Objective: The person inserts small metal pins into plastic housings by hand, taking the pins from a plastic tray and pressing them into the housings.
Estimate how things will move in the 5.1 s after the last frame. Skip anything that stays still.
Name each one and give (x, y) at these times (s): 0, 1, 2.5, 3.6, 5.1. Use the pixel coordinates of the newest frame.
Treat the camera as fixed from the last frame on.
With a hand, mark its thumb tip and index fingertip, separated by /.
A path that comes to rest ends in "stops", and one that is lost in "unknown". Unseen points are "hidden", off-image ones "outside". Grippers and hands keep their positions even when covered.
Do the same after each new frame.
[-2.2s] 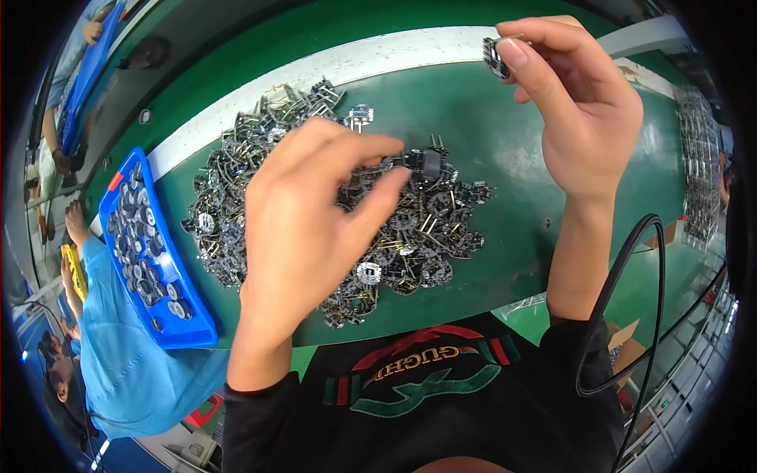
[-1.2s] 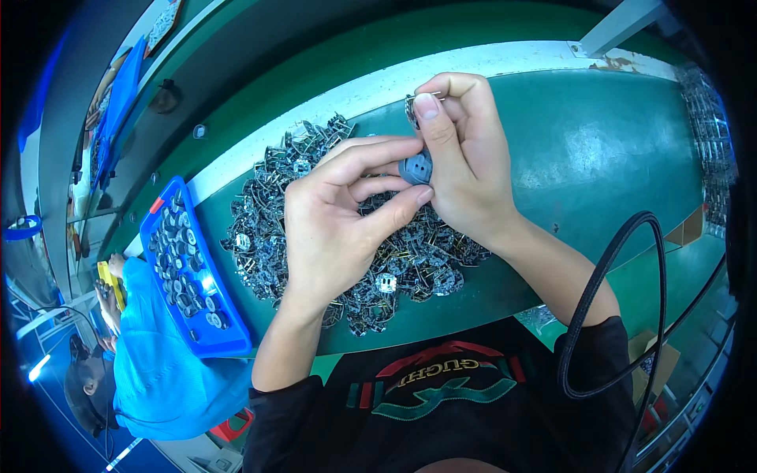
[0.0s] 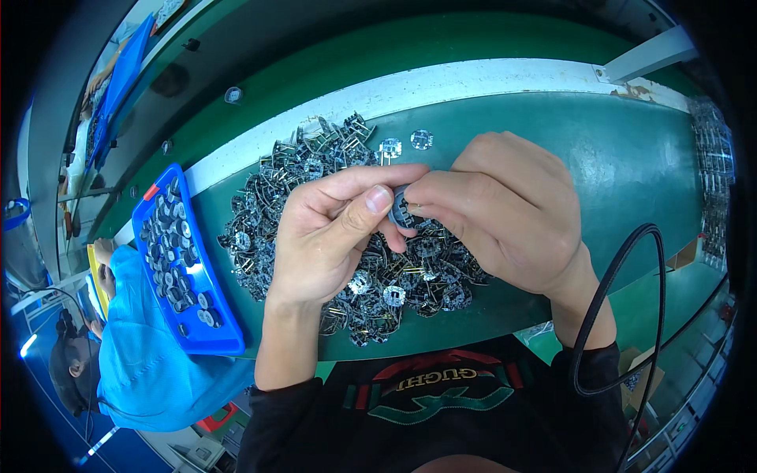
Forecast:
gray plastic housing: (402, 207) (368, 108) hidden hidden hidden
gray plastic housing: (233, 95) (233, 95) (353, 204) (288, 33) (319, 13)
two-pin metal insert: (421, 140) (421, 140) (386, 198) hidden hidden
gray plastic housing: (167, 147) (167, 147) (167, 147) hidden (313, 191)
two-pin metal insert: (389, 148) (389, 148) (389, 148) (389, 148) (415, 159)
left hand: (378, 191)/(412, 169) (369, 104)/(370, 79) (383, 215)/(353, 167) (284, 32)/(275, 30) (311, 190)/(321, 149)
right hand: (423, 210)/(424, 188) (467, 129)/(442, 101) (408, 189)/(406, 177) (414, 156)/(407, 134) (422, 149)/(405, 134)

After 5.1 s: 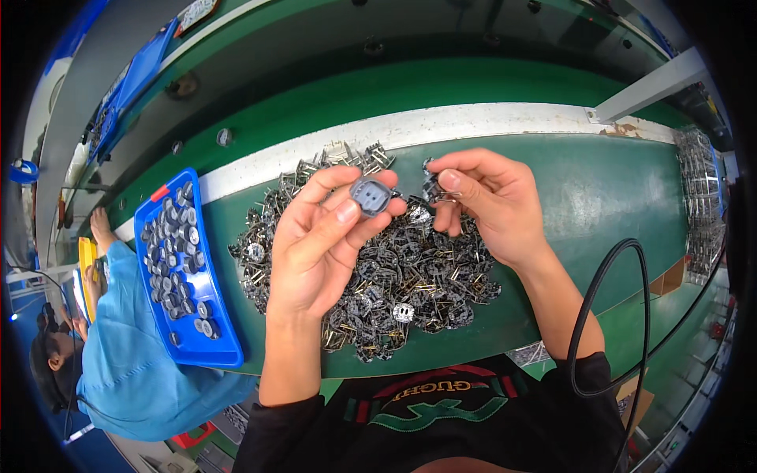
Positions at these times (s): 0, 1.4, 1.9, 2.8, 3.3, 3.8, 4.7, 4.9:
gray plastic housing: (370, 196) (395, 197) (421, 207) (525, 201) (372, 35) (434, 38) (434, 38) hidden
two-pin metal insert: (434, 186) (417, 205) (416, 215) hidden hidden hidden hidden hidden
gray plastic housing: (224, 137) (224, 137) (224, 137) (224, 137) (224, 137) (379, 75) (432, 189) (435, 195)
two-pin metal insert: hidden (432, 165) (432, 165) (432, 165) (424, 166) (441, 170) (430, 207) (441, 208)
left hand: (346, 203)/(357, 168) (379, 218)/(382, 173) (408, 236)/(402, 189) (400, 217)/(390, 169) (344, 37)/(340, 35) (359, 87)/(341, 76) (395, 198)/(402, 159) (411, 222)/(412, 175)
right hand: (443, 177)/(428, 163) (430, 223)/(427, 195) (426, 216)/(431, 204) (427, 197)/(423, 188) (436, 176)/(425, 159) (449, 179)/(448, 178) (436, 198)/(440, 179) (445, 198)/(448, 176)

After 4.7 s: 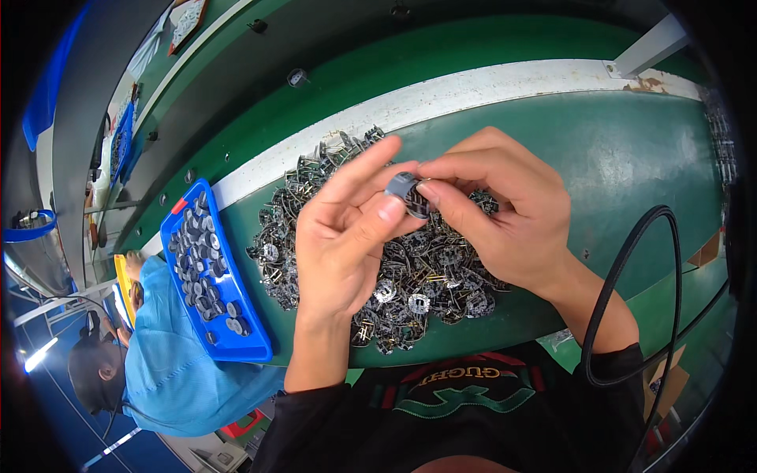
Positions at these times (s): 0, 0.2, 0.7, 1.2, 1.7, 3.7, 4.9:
gray plastic housing: (402, 187) (413, 191) (424, 205) (429, 208) (315, 63) (398, 28) hidden
two-pin metal insert: (420, 199) (431, 199) (425, 209) (425, 210) (316, 65) hidden hidden
gray plastic housing: (297, 78) (297, 78) (297, 78) (297, 78) (297, 78) (403, 189) (450, 6)
gray plastic housing: (189, 176) (189, 176) (189, 176) (189, 176) (189, 176) (189, 176) (348, 57)
left hand: (383, 191)/(390, 146) (406, 214)/(404, 162) (409, 244)/(401, 182) (421, 241)/(408, 179) (309, 67)/(306, 58) (400, 217)/(387, 157) (357, 62)/(353, 44)
right hand: (431, 186)/(429, 165) (440, 185)/(435, 162) (442, 203)/(434, 190) (442, 208)/(434, 187) (491, 161)/(475, 152) (444, 182)/(447, 165) (488, 146)/(478, 129)

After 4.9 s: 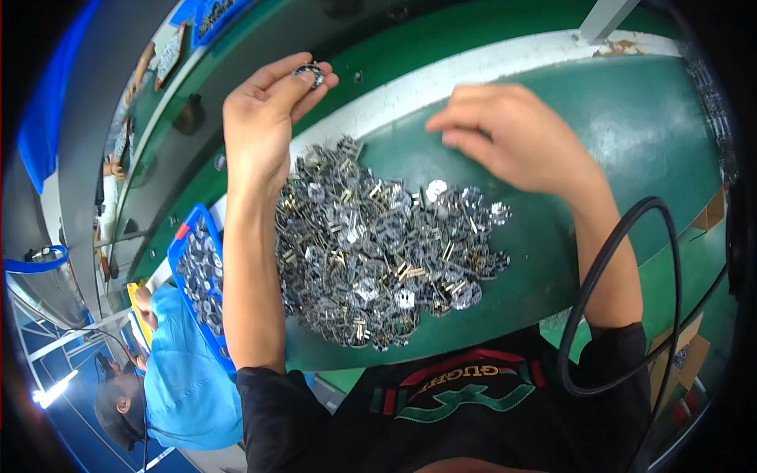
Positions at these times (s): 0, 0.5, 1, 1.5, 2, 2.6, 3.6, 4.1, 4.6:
gray plastic housing: (309, 77) (402, 129) (413, 139) (299, 55) (318, 32) stops
two-pin metal insert: hidden (418, 142) (407, 161) hidden hidden hidden hidden hidden hidden
gray plastic housing: (175, 206) (175, 206) (175, 206) (175, 206) (356, 63) (389, 161) (283, 86) (310, 64) (370, 25)
two-pin metal insert: hidden hidden hidden hidden (418, 146) (407, 160) hidden hidden hidden
gray plastic housing: (220, 162) (220, 162) (220, 162) (220, 162) (220, 162) (220, 162) (220, 162) (337, 66) (399, 135)
two-pin metal insert: hidden hidden hidden hidden hidden hidden (450, 184) (432, 160) (416, 143)
left hand: (322, 78)/(319, 62) (411, 177)/(397, 106) (414, 190)/(399, 123) (301, 53)/(301, 45) (366, 65)/(338, 69) (398, 187)/(397, 133) (283, 84)/(282, 78) (341, 82)/(328, 67) (396, 171)/(395, 128)
right hand: (451, 136)/(440, 122) (426, 134)/(428, 114) (418, 152)/(422, 137) (443, 171)/(429, 167) (434, 168)/(439, 159) (418, 154)/(411, 137) (468, 167)/(443, 169) (435, 152)/(428, 143) (425, 139)/(428, 129)

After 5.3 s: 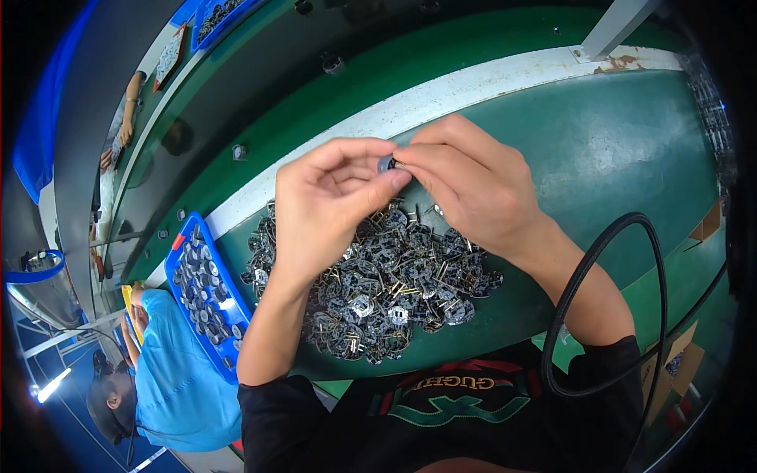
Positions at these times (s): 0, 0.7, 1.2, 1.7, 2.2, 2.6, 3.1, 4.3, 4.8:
gray plastic housing: (387, 166) (504, 7) stops
gray plastic housing: (239, 151) (239, 151) (290, 170) (377, 179) (372, 173) (381, 179) (399, 194) (474, 36) (474, 36)
two-pin metal insert: (433, 189) (425, 173) (424, 171) (418, 160) (395, 180) (392, 181) (387, 203) (373, 65) (373, 65)
gray plastic housing: (181, 214) (181, 214) (181, 214) (181, 214) (181, 214) (181, 214) (181, 214) (181, 214) (228, 169)
left hand: (394, 181)/(389, 142) (263, 111)/(255, 106) (297, 186)/(297, 154) (362, 190)/(351, 166) (364, 176)/(372, 154) (385, 203)/(372, 158) (394, 216)/(384, 167) (245, 158)/(235, 141) (268, 158)/(254, 137)
right hand: (412, 167)/(408, 153) (445, 180)/(432, 183) (437, 166)/(419, 161) (419, 154)/(419, 143) (405, 166)/(402, 152) (409, 166)/(406, 156) (407, 186)/(399, 177) (430, 80)/(418, 73) (425, 176)/(402, 163)

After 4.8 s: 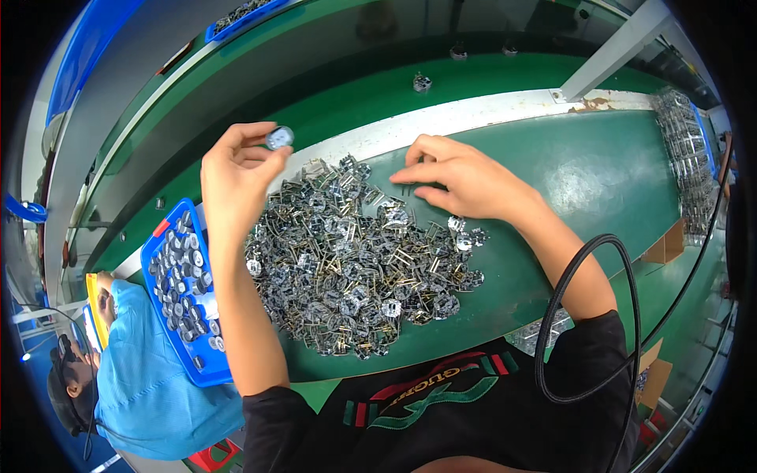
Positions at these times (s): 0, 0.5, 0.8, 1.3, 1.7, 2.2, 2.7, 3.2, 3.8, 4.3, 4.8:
gray plastic housing: (279, 138) (366, 184) (383, 182) (398, 193) (324, 72) (335, 62) (335, 62) (335, 62) hidden hidden hidden
two-pin metal insert: (408, 187) (404, 186) (407, 184) (392, 202) hidden hidden hidden hidden hidden hidden hidden
gray plastic housing: (192, 185) (192, 185) (192, 185) (192, 185) (192, 185) (192, 185) (290, 124) (361, 189) (378, 197) (379, 198) (394, 199)
two-pin metal insert: hidden hidden hidden hidden hidden hidden hidden (408, 186) (410, 196) (411, 204) (411, 214)
left hand: (286, 150)/(274, 129) (369, 201)/(364, 159) (391, 214)/(387, 163) (398, 216)/(391, 176) (307, 74)/(304, 68) (270, 107)/(260, 105) (277, 146)/(271, 125) (366, 216)/(357, 167) (394, 229)/(386, 179) (395, 231)/(386, 184) (389, 217)/(399, 181)
right hand: (423, 187)/(405, 172) (403, 191)/(397, 176) (412, 183)/(412, 169) (405, 196)/(404, 187) (412, 197)/(402, 189) (398, 212)/(391, 200) (411, 212)/(401, 207) (422, 198)/(423, 191) (419, 203)/(417, 186) (417, 208)/(417, 194) (420, 203)/(427, 195)

